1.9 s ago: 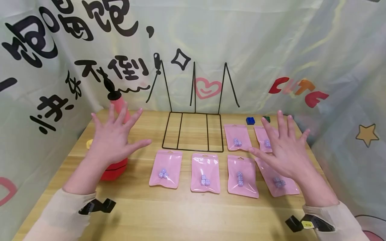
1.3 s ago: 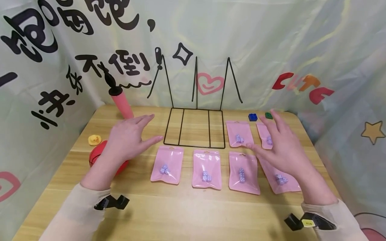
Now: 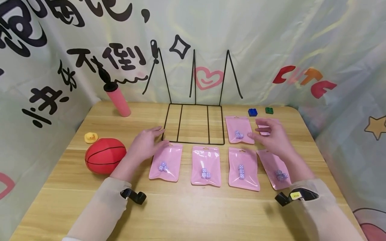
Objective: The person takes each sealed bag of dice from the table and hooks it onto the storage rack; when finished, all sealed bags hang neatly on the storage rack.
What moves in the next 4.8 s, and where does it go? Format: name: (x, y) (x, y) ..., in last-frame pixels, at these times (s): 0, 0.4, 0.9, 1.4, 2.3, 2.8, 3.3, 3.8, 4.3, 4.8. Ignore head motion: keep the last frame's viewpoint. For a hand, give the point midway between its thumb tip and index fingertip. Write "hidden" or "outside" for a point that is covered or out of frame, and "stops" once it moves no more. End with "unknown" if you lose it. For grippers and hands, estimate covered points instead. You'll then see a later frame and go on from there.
pink sealed bag of dice: (239, 130) (239, 130) (239, 129) (239, 129) (238, 126) (241, 125) (243, 120) (241, 122) (240, 123) (239, 116)

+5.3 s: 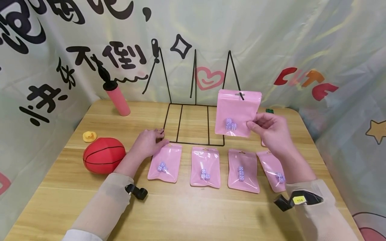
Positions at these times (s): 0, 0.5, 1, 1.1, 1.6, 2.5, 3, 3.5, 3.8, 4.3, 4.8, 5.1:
pink sealed bag of dice: (237, 113) (233, 104) (229, 94) (229, 92) (228, 86) (232, 81) stops
right hand: (251, 123) (248, 113) (245, 103) (244, 102) (244, 96) (255, 93) (273, 108) (288, 119) (291, 125) (288, 134) (286, 135) (285, 133)

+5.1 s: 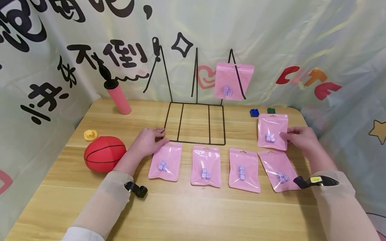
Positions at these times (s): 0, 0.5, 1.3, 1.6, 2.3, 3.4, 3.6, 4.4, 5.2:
pink sealed bag of dice: (273, 132) (272, 126) (263, 122) (257, 126) (244, 116) (234, 103) (234, 101) (236, 97) (236, 95)
right hand: (287, 133) (286, 130) (275, 128) (270, 130) (256, 120) (246, 108) (246, 106) (252, 102) (278, 129)

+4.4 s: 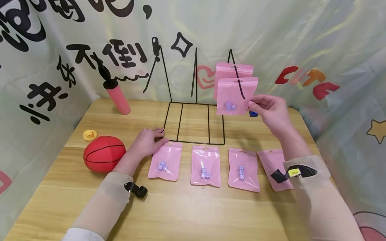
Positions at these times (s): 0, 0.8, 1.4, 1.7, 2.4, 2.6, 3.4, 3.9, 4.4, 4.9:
pink sealed bag of dice: (275, 169) (275, 169) (275, 169) (275, 169) (278, 168) (280, 165) (265, 143) (247, 130) (223, 122) (200, 120)
right hand: (252, 102) (277, 129) (288, 149) (291, 158) (294, 165) (296, 162) (285, 144) (263, 131) (240, 125) (219, 122)

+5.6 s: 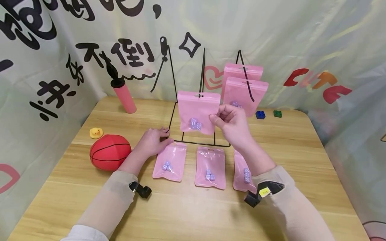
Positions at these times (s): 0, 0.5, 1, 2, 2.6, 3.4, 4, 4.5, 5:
pink sealed bag of dice: (198, 113) (201, 105) (204, 92) (203, 83) stops
pink sealed bag of dice: (244, 172) (244, 172) (244, 172) (244, 172) (244, 172) (244, 172) (244, 172) (255, 173) (256, 170)
right hand: (214, 117) (216, 108) (218, 95) (220, 96) (225, 120) (254, 141) (271, 158) (266, 167) (266, 163)

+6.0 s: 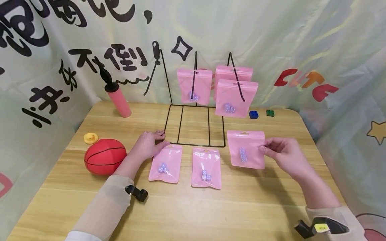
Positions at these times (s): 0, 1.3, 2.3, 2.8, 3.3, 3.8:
pink sealed bag of dice: (247, 149) (205, 126) (192, 114) (194, 107) (193, 105) (195, 102)
right hand: (264, 148) (223, 126) (209, 113) (209, 106) (210, 103) (215, 110)

